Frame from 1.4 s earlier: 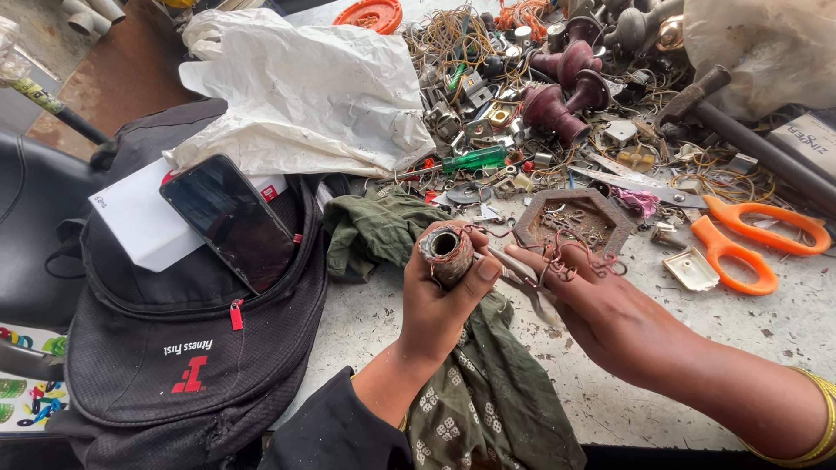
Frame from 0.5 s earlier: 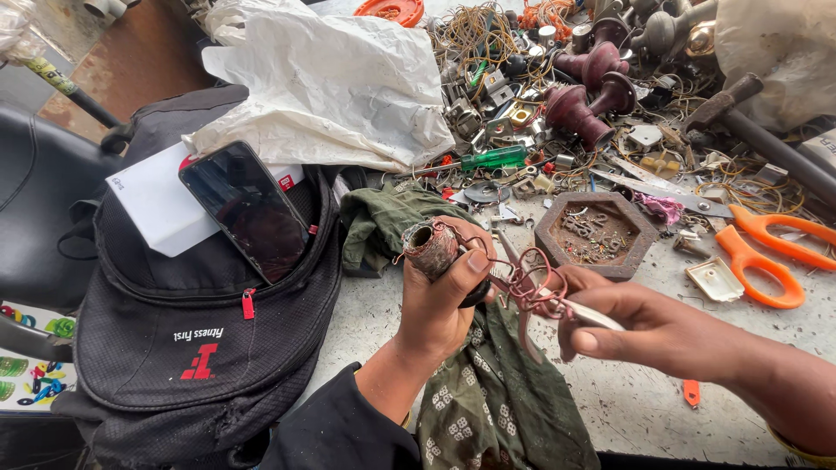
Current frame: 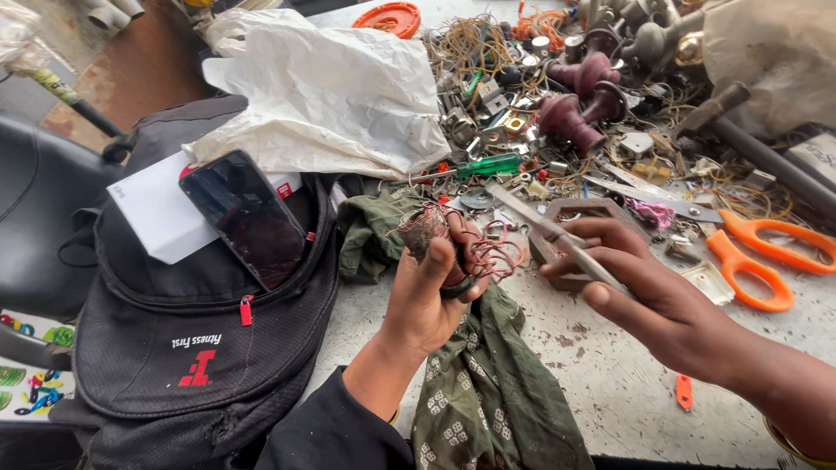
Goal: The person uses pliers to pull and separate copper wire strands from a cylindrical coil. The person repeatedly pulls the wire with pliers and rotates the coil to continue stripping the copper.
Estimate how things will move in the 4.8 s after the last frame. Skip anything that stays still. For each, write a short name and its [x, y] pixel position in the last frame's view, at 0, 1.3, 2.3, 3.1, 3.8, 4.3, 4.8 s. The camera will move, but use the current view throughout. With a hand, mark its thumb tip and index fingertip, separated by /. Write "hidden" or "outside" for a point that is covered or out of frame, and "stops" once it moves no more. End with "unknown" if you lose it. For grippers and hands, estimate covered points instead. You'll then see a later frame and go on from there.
cylindrical copper wire coil: [434, 243] [467, 278] [482, 282] [480, 285] [481, 328] [480, 265] [454, 253]
metal needle-nose pliers: [555, 236] [553, 263] [561, 278] [565, 297] [571, 372] [543, 311] [527, 274]
left hand: [434, 246]/[456, 237] [469, 302]/[505, 291] [528, 325]/[521, 289] [540, 310]/[493, 271] [464, 388]/[509, 325] [528, 273]/[519, 260] [484, 242]/[475, 237]
right hand: [592, 296]/[554, 274] [586, 311]/[560, 274] [606, 321]/[579, 298] [586, 330]/[569, 294] [598, 388]/[594, 441] [583, 344]/[549, 379] [540, 332]/[571, 262]

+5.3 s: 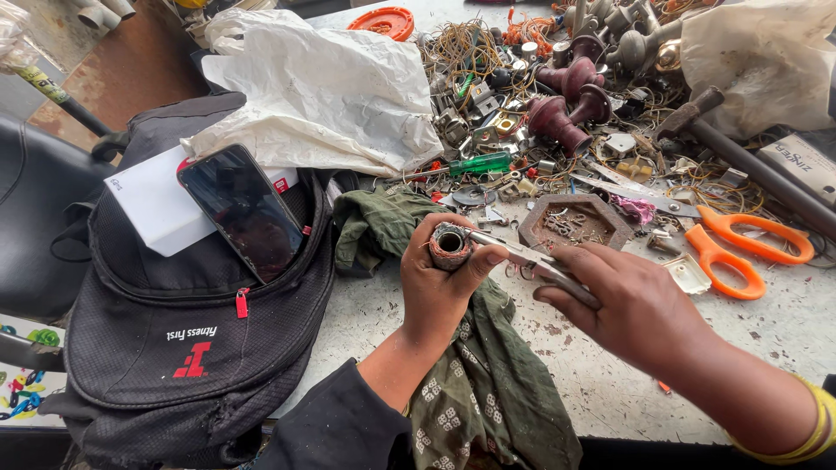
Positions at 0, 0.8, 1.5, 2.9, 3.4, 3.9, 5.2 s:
cylindrical copper wire coil: [449, 247] [450, 254] [447, 256] [455, 263] [441, 268] [438, 253] [448, 255]
metal needle-nose pliers: [533, 260] [533, 292] [529, 267] [543, 276] [530, 312] [522, 260] [528, 287]
left hand: [501, 252]/[473, 231] [494, 264]/[492, 247] [501, 272]/[482, 232] [499, 277]/[498, 235] [470, 282]/[486, 276] [458, 239]/[475, 234] [479, 272]/[478, 202]
right hand: [542, 298]/[548, 246] [555, 306]/[541, 295] [550, 299]/[546, 284] [563, 301]/[554, 283] [558, 332]/[546, 343] [561, 309]/[545, 242] [534, 314]/[522, 309]

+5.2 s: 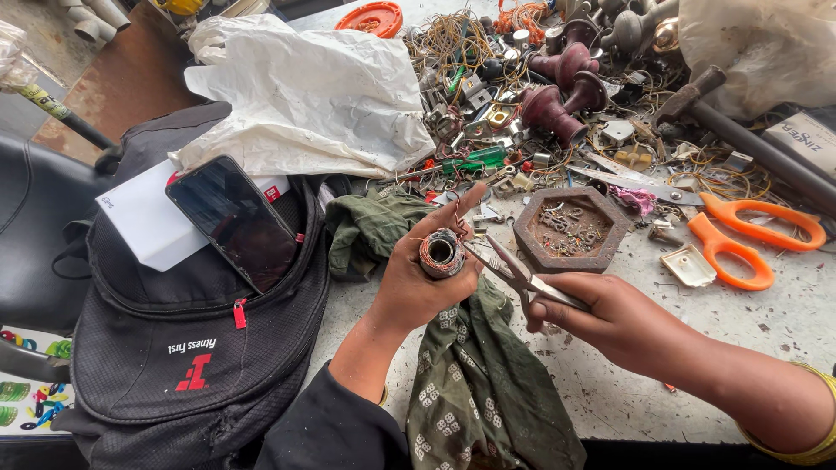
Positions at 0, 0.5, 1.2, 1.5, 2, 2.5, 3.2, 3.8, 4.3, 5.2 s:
cylindrical copper wire coil: [441, 255] [466, 272] [455, 280] [457, 285] [453, 281] [453, 281] [455, 261] [473, 275] [474, 273] [476, 264]
metal needle-nose pliers: [526, 282] [538, 281] [523, 299] [519, 279] [541, 303] [540, 310] [526, 261] [546, 252] [539, 255] [536, 244]
left hand: [475, 270]/[469, 200] [516, 300]/[503, 212] [507, 279]/[499, 252] [521, 300]/[502, 245] [510, 316]/[498, 246] [488, 314]/[513, 262] [497, 262]/[497, 237] [513, 272]/[519, 224] [514, 270]/[519, 220] [519, 272]/[519, 237]
right hand: [533, 309]/[522, 305] [546, 312]/[527, 245] [517, 353]/[506, 265] [525, 332]/[516, 242] [559, 352]/[533, 321] [582, 337]/[521, 338] [537, 331]/[548, 250] [576, 272]/[572, 243] [573, 277]/[561, 243] [568, 267]/[550, 222]

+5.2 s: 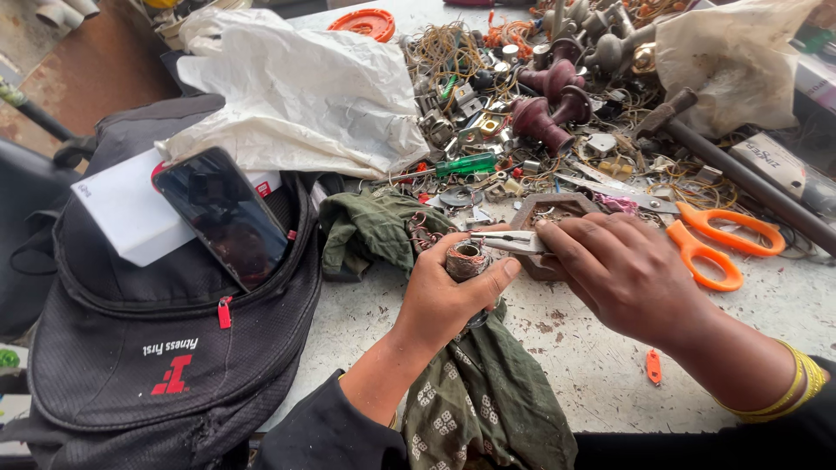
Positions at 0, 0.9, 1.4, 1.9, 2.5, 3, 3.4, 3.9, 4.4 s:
cylindrical copper wire coil: [468, 261] [471, 234] [451, 248] [456, 252] [478, 239] [469, 236] [438, 221] [445, 244] [446, 250]
metal needle-nose pliers: [525, 243] [531, 220] [528, 246] [527, 269] [532, 249] [527, 249] [517, 259] [509, 280] [519, 278]
green patterned cloth: [470, 358] [470, 358] [470, 358] [456, 339] [448, 337] stops
left hand: [510, 269]/[508, 237] [499, 248]/[467, 210] [474, 279]/[459, 229] [442, 286]/[475, 244] [483, 248]/[480, 214] [500, 248]/[471, 216] [472, 231]/[444, 202] [473, 246]/[454, 220] [477, 253]/[457, 211]
right hand: [554, 266]/[540, 222] [550, 252]/[548, 202] [543, 271]/[540, 240] [545, 274]/[521, 307] [558, 256]/[527, 289] [541, 265]/[515, 271] [542, 271]/[518, 289] [537, 291]/[501, 303] [548, 291]/[500, 290]

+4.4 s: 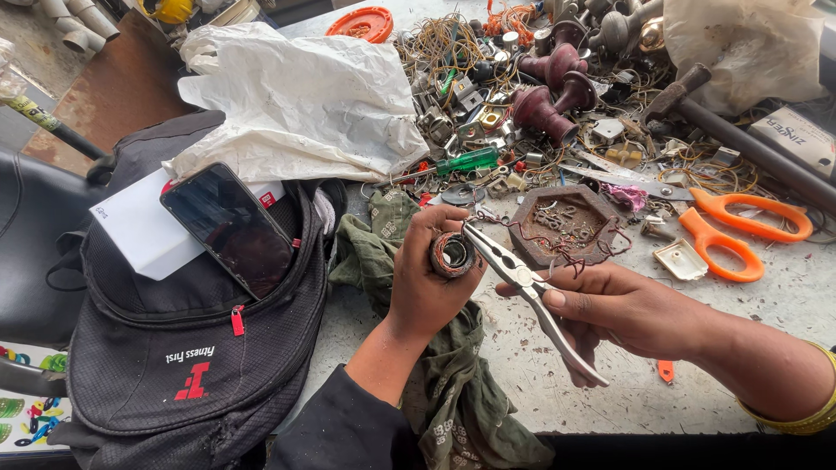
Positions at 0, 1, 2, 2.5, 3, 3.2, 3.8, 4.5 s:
cylindrical copper wire coil: [452, 255] [457, 268] [486, 301] [457, 280] [472, 274] [468, 280] [455, 274] [460, 262]
metal needle-nose pliers: [526, 281] [545, 284] [535, 301] [506, 282] [518, 272] [516, 281] [523, 283] [532, 265]
left hand: [484, 257]/[460, 215] [501, 271]/[481, 216] [493, 269]/[530, 272] [455, 243]/[487, 251] [477, 255]/[492, 246] [459, 278]/[480, 260] [435, 273]/[467, 255] [446, 239]/[467, 249]
right hand: [557, 294]/[509, 293] [554, 312]/[530, 286] [560, 322]/[529, 305] [539, 321]/[519, 283] [533, 323]/[524, 256] [541, 349]/[517, 263] [560, 352]/[520, 262] [565, 289]/[531, 228]

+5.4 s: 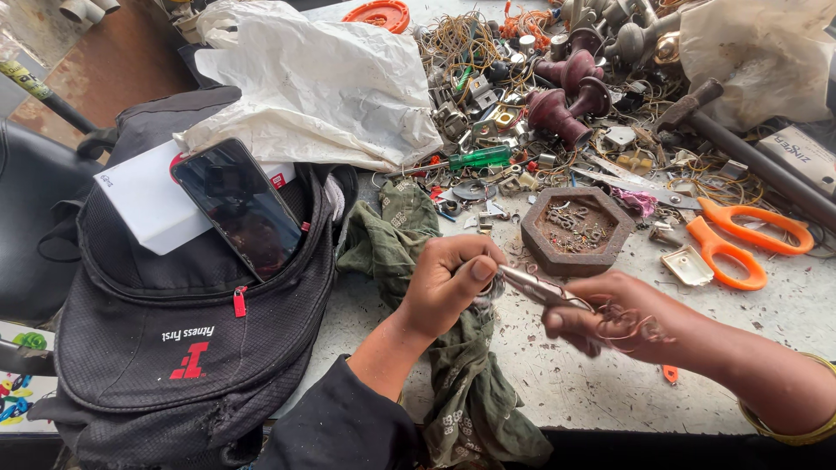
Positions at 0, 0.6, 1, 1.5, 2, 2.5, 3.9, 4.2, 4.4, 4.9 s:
cylindrical copper wire coil: [486, 286] [487, 284] [472, 271] [472, 241] [463, 250] [463, 243] [494, 263] [486, 265] [485, 262] [486, 251]
metal needle-nose pliers: [546, 294] [551, 301] [535, 245] [542, 246] [545, 291] [528, 276] [552, 286] [551, 284] [552, 266] [552, 263]
left hand: [493, 262]/[501, 274] [497, 263]/[507, 267] [469, 235]/[484, 238] [525, 267]/[473, 216] [452, 280]/[489, 224] [482, 243]/[483, 223] [536, 304]/[520, 259] [531, 306]/[515, 258] [534, 305]/[516, 252] [536, 294]/[499, 229]
right hand: [552, 324]/[552, 336] [553, 366]/[538, 306] [557, 272]/[551, 227] [565, 274]/[559, 242] [577, 296]/[560, 340] [555, 284]/[538, 275] [553, 317]/[580, 252] [553, 309]/[577, 262] [582, 278]/[576, 238] [582, 277]/[560, 300]

